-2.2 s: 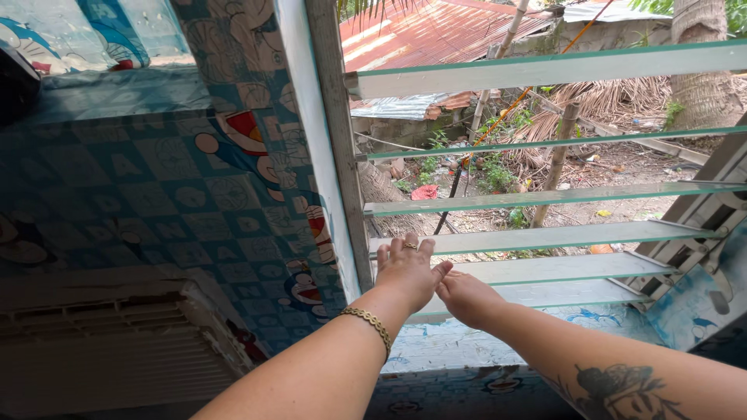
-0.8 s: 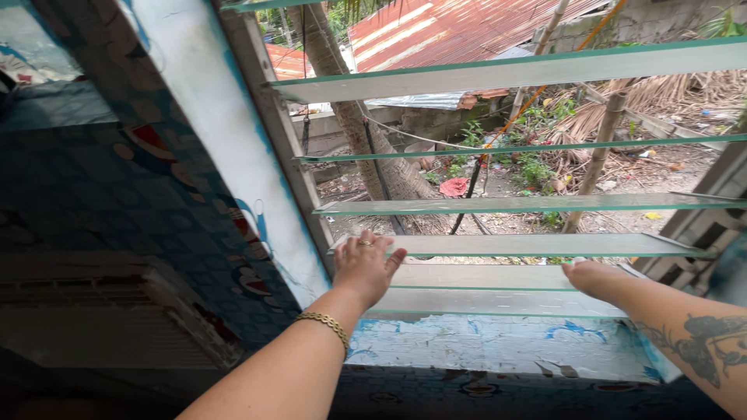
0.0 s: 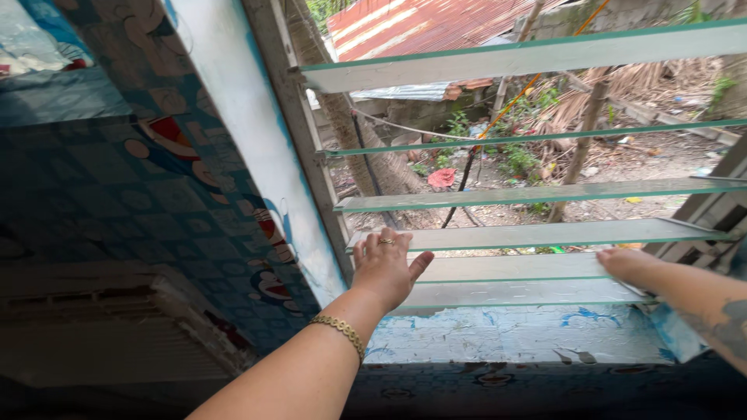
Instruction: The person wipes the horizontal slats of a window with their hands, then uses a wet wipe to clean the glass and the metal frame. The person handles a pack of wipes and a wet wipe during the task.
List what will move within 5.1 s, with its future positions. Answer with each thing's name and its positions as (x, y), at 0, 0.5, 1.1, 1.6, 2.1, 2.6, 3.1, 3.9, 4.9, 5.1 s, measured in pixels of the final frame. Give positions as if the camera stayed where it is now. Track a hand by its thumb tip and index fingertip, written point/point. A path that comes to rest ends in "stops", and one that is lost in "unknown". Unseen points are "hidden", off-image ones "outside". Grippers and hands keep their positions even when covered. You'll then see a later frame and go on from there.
white wet wipe: hidden hidden (595, 259) (564, 261) (533, 264) (501, 267) (560, 261) hidden hidden hidden
glass louver window slats: (531, 236) (543, 238) (540, 238) (516, 241) (535, 235) (551, 239) (536, 236) (558, 233) (525, 233) (510, 234)
left hand: (430, 255)/(408, 235) (442, 251)/(420, 233) (413, 247)/(413, 238) (420, 249)/(416, 242) (424, 248)/(405, 236) (438, 250)/(418, 236) (429, 251)/(413, 236) (436, 248)/(423, 232) stops
right hand: (557, 255)/(560, 256) (444, 265)/(445, 267) (584, 266)/(588, 265) (390, 276)/(381, 264) (435, 286)/(433, 272) (498, 271)/(507, 267) (557, 259)/(558, 259) (591, 248)/(602, 249) (464, 255)/(464, 252) (407, 261)/(405, 254)

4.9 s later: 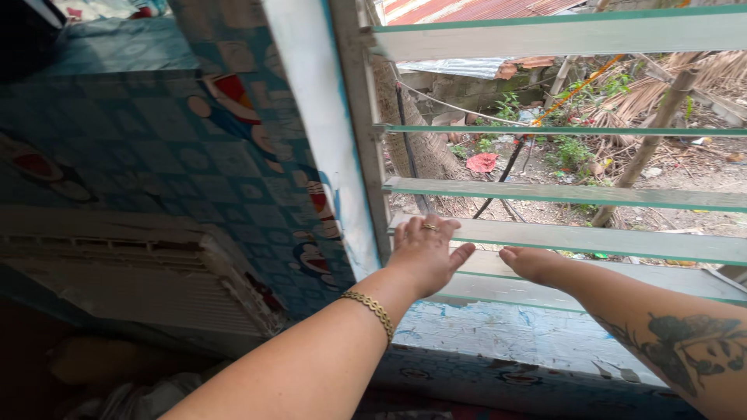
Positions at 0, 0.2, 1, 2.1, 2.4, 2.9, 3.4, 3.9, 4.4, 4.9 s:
white wet wipe: hidden hidden (630, 277) (611, 281) (663, 278) (529, 265) (543, 269) (560, 275) (626, 286) (700, 299)
glass louver window slats: (578, 239) (561, 238) (585, 241) (597, 248) (603, 243) (609, 244) (611, 246) (599, 243) stops
right hand: (498, 253)/(499, 249) (438, 252)/(435, 244) (632, 277)/(629, 270) (620, 292)/(618, 285) (664, 277)/(660, 277) (539, 271)/(535, 269) (630, 272)/(629, 277) (565, 275)/(556, 269) (597, 285)/(595, 291) (718, 304)/(688, 282)

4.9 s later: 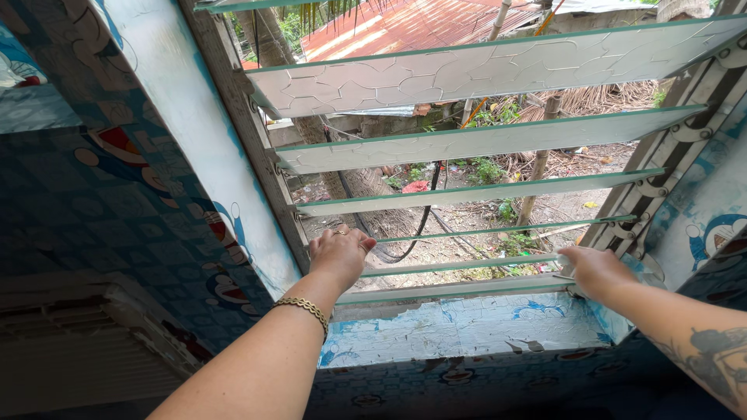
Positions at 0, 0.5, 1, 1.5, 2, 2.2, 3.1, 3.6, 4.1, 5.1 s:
white wet wipe: (565, 264) (499, 268) (551, 257) (493, 268) (426, 275) (398, 276) (375, 276) (509, 264) (514, 263) (524, 260)
right hand: (575, 264)/(555, 252) (521, 269)/(495, 258) (568, 261)/(544, 253) (505, 265)/(486, 261) (436, 270)/(424, 269) (408, 274)/(399, 271) (380, 277)/(381, 276) (507, 264)/(506, 261) (378, 274)/(379, 275) (532, 262)/(525, 261)

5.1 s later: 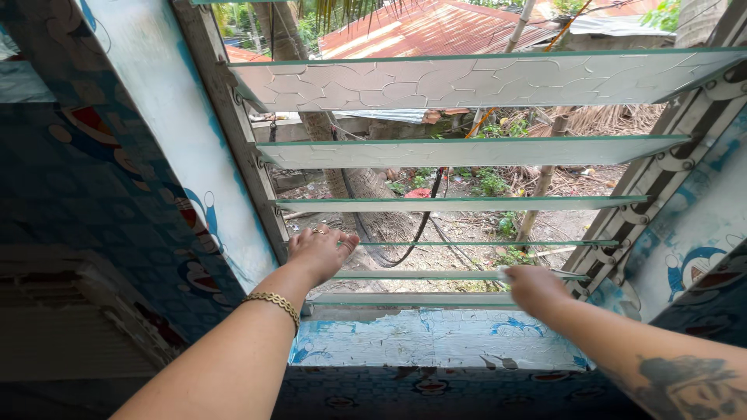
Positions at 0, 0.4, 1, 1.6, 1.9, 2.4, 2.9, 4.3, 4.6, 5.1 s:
white wet wipe: (504, 275) (472, 274) (450, 270) (532, 267) (519, 267) (498, 268) (478, 269) hidden hidden hidden
glass louver window slats: (455, 244) (458, 239) (472, 241) (467, 236) (471, 233) (471, 233) (459, 237) (428, 237) (445, 239) (460, 240)
left hand: (360, 237)/(347, 238) (359, 238)/(345, 238) (368, 235)/(355, 237) (361, 233)/(347, 236) (361, 231)/(349, 232) (357, 232)/(346, 232) (356, 237)/(346, 238) (350, 238)/(346, 234) (340, 242)/(337, 239) (351, 241)/(349, 242)
right hand: (512, 279)/(506, 277) (478, 267)/(479, 278) (452, 265)/(462, 281) (533, 260)/(548, 273) (521, 253)/(539, 264) (497, 255)/(511, 264) (482, 271)/(483, 271) (374, 272)/(375, 270) (385, 276)/(381, 273) (503, 268)/(505, 277)

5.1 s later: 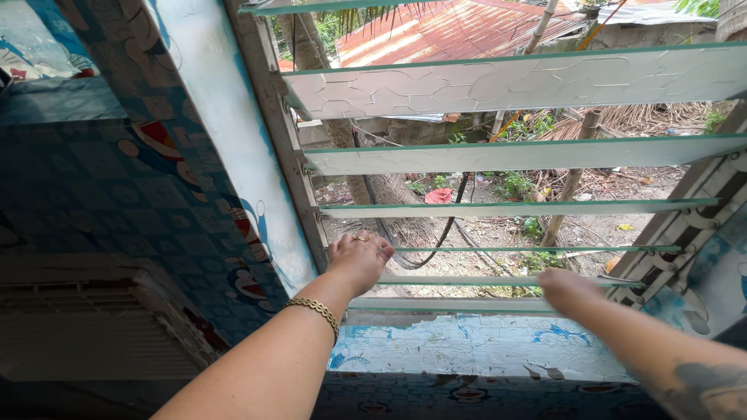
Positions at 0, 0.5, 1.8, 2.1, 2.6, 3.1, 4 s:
white wet wipe: hidden (518, 297) (528, 292) (488, 295) (408, 299) (629, 270) (632, 203)
glass louver window slats: (504, 249) (502, 243) (481, 235) (449, 234) (473, 237) (483, 241) (486, 248)
left hand: (391, 249)/(387, 249) (389, 246)/(384, 245) (386, 239)/(381, 239) (385, 239)/(382, 233) (385, 247)/(381, 239) (387, 247)/(382, 243) (383, 268)/(380, 248)
right hand: (543, 275)/(545, 285) (520, 300)/(506, 292) (499, 281)/(504, 285) (423, 286)/(424, 286) (420, 307)/(410, 298) (639, 267)/(627, 255) (638, 200)/(630, 200)

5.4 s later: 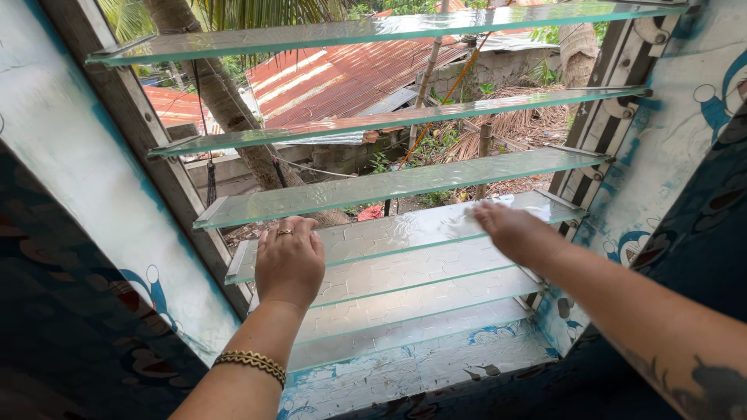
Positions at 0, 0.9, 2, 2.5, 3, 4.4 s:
white wet wipe: (475, 212) (485, 205) (455, 200) (399, 223) (319, 256) (425, 241)
glass louver window slats: (409, 232) (404, 233) (409, 231) (398, 245) (407, 235) (413, 233)
left hand: (314, 234)/(311, 225) (308, 242)/(298, 224) (308, 244)/(299, 224) (249, 259)/(245, 234) (275, 241)/(257, 233) (332, 247)/(304, 223)
right hand: (479, 213)/(479, 206) (486, 216)/(477, 204) (450, 206)/(454, 193) (253, 278)/(238, 254) (338, 273)/(330, 258) (445, 254)/(431, 238)

